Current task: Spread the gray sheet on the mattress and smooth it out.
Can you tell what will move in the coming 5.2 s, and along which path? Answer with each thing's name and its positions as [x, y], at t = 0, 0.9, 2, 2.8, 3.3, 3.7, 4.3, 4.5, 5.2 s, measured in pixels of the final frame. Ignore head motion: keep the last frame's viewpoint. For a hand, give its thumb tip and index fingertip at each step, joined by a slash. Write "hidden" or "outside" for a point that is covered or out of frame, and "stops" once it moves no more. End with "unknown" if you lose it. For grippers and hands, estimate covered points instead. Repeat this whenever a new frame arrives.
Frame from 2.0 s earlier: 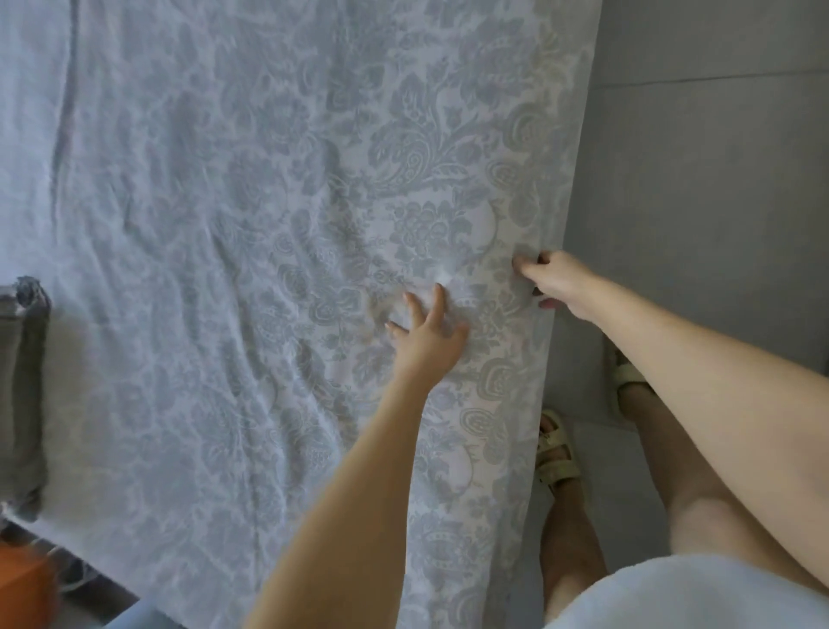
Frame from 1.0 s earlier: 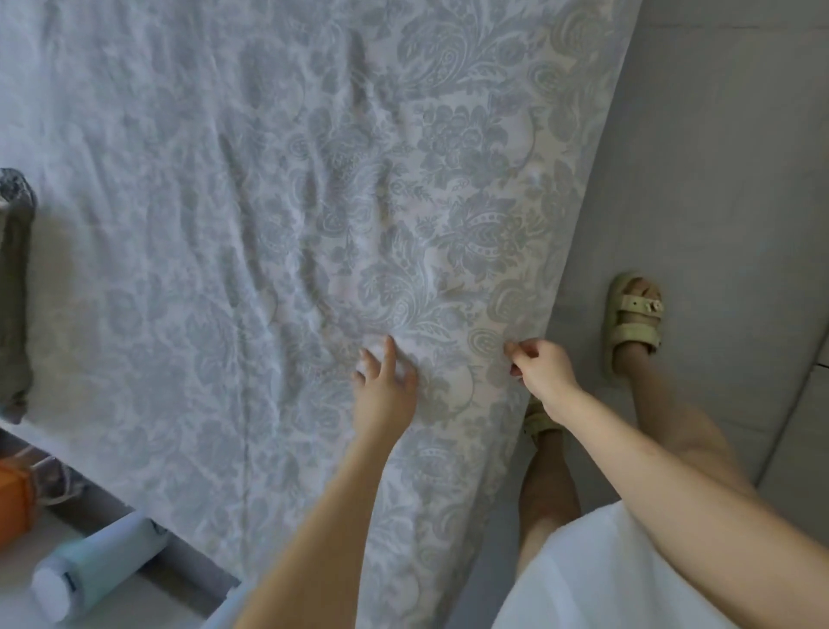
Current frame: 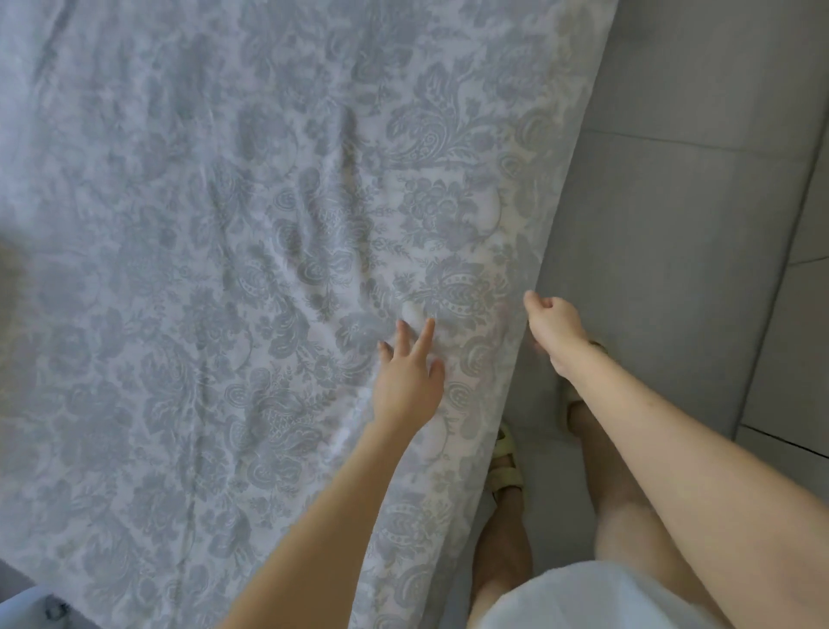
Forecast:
gray floral bed sheet: [259, 246] [308, 21] outside outside outside outside outside outside outside
left hand: [438, 354]/[429, 313] [497, 148]/[501, 133] outside outside outside outside outside outside outside
right hand: [529, 289]/[527, 308] [555, 109]/[574, 129] outside outside outside outside outside outside outside

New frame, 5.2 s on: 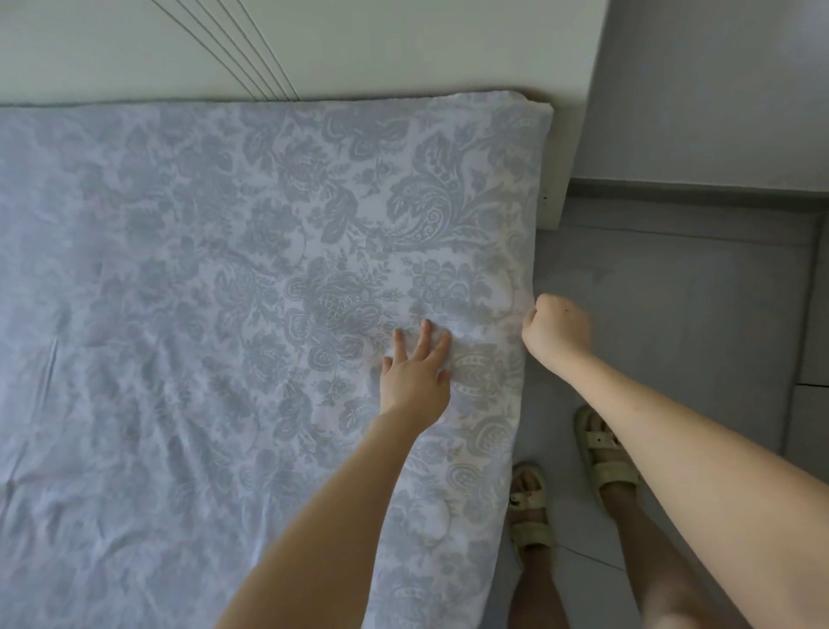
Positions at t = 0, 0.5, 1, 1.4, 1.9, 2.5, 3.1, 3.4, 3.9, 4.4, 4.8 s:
gray floral bed sheet: [233, 350] [236, 398] [236, 398] [236, 398] outside outside outside outside outside outside outside
left hand: [442, 364]/[446, 326] [412, 373]/[410, 350] outside outside outside outside outside outside outside outside outside
right hand: [534, 317]/[539, 327] [450, 317]/[450, 327] [280, 604]/[299, 573] outside outside outside [430, 548]/[445, 581] [469, 597]/[447, 574] [456, 569]/[466, 607] outside outside

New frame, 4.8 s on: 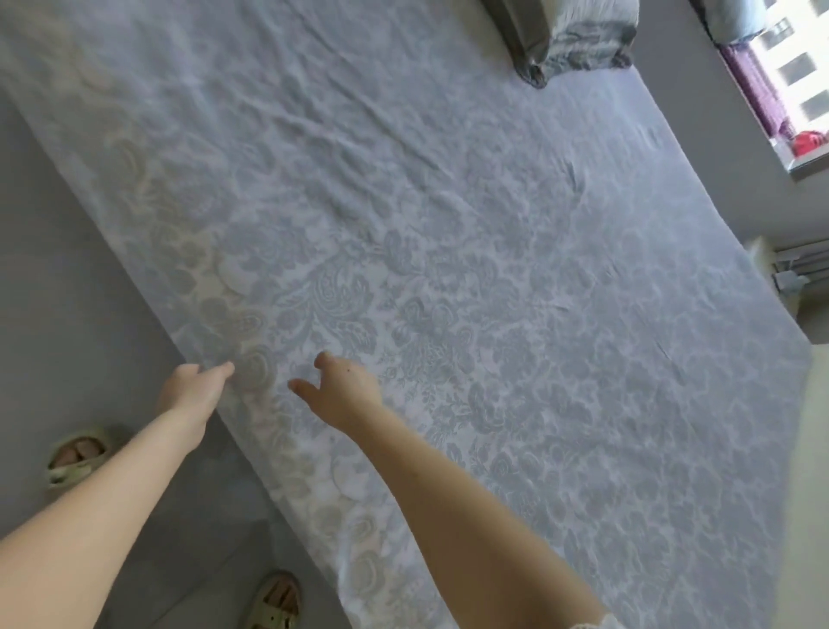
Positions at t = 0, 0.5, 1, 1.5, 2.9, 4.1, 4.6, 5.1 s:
gray floral bed sheet: [453, 259] [357, 176] [339, 169] [331, 154] [316, 87] outside outside outside
left hand: [233, 359]/[217, 367] [160, 246]/[154, 264] [172, 252]/[161, 272] [151, 270]/[128, 281] [62, 112]/[62, 132] outside/[25, 29] outside/[19, 30] outside/[22, 9]
right hand: [293, 376]/[321, 365] [198, 320]/[240, 275] [237, 289]/[228, 292] [225, 298]/[216, 301] [156, 132]/[202, 119] [29, 7]/outside outside outside

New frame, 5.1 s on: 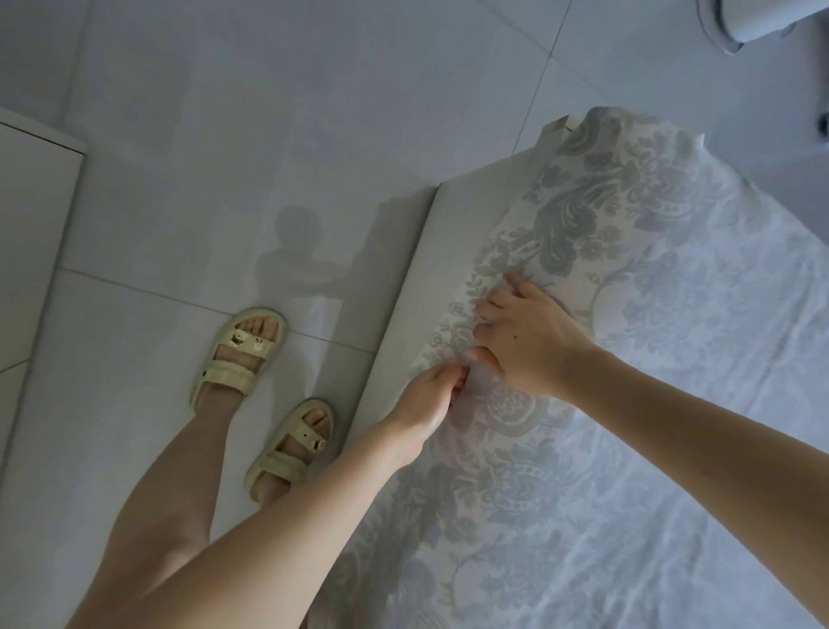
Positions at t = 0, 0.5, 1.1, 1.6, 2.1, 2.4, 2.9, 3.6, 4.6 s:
gray floral bed sheet: [622, 467] [660, 477] [623, 464] [671, 393] [640, 504] [605, 537] outside [565, 620] outside
left hand: [459, 363]/[484, 381] [483, 375]/[511, 403] [443, 335]/[488, 376] [441, 421]/[480, 441] [344, 495]/[377, 540] [363, 547]/[387, 542] [394, 617]/[433, 610] [367, 598]/[411, 597] outside
right hand: [482, 351]/[505, 346] [472, 352]/[483, 339] [438, 331]/[480, 315] [412, 427]/[465, 430] [365, 506]/[428, 499] [368, 520]/[426, 519] [360, 572]/[411, 532] [339, 574]/[404, 583] outside

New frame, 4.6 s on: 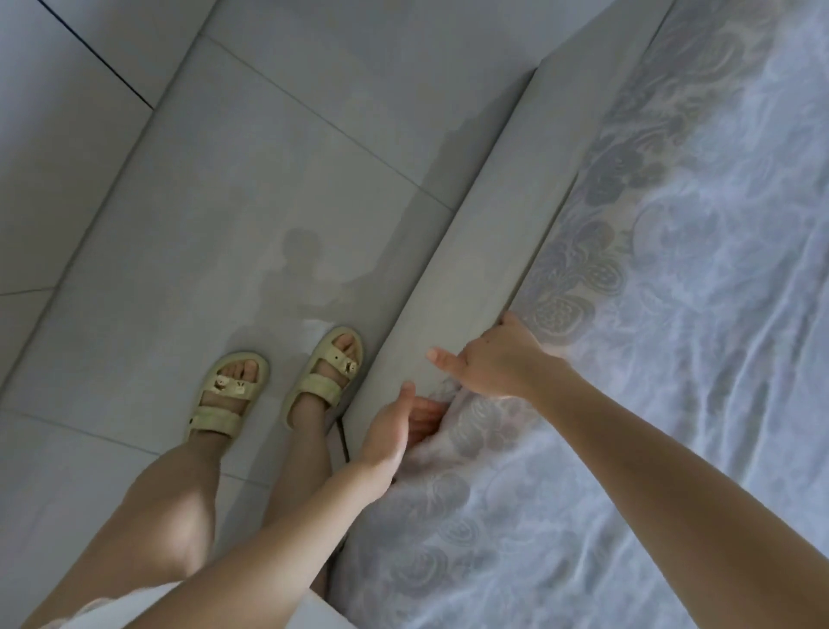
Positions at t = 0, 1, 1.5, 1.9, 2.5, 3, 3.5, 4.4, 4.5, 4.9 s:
gray floral bed sheet: [674, 363] [607, 390] [617, 443] [613, 511] [523, 577] outside outside outside outside outside
left hand: [410, 381]/[449, 407] [378, 451]/[417, 486] [403, 462]/[446, 489] [367, 535]/[398, 565] [272, 604]/outside outside outside outside outside outside
right hand: [423, 353]/[475, 382] [390, 390]/[443, 398] [390, 435]/[449, 413] [373, 455]/[429, 464] [285, 574]/[340, 602] outside [262, 611]/[325, 608] outside outside outside

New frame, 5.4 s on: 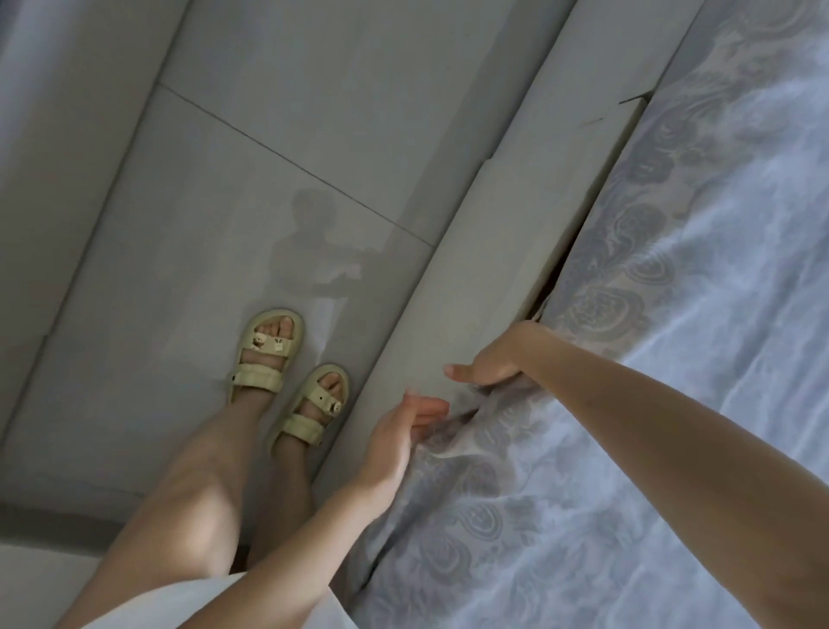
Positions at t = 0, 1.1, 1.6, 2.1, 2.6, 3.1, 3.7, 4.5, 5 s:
gray floral bed sheet: [700, 337] [600, 540] [604, 501] [600, 488] [746, 614] outside outside outside outside
left hand: [409, 389]/[448, 411] [375, 492]/[405, 523] [357, 525]/[394, 541] [394, 526]/[408, 546] [456, 440]/[457, 465] [523, 515]/[498, 518] [433, 563]/[418, 551] outside outside
right hand: [442, 369]/[492, 393] [406, 413]/[476, 428] [361, 515]/[405, 487] [349, 491]/[404, 495] [495, 517]/[482, 545] outside outside outside outside

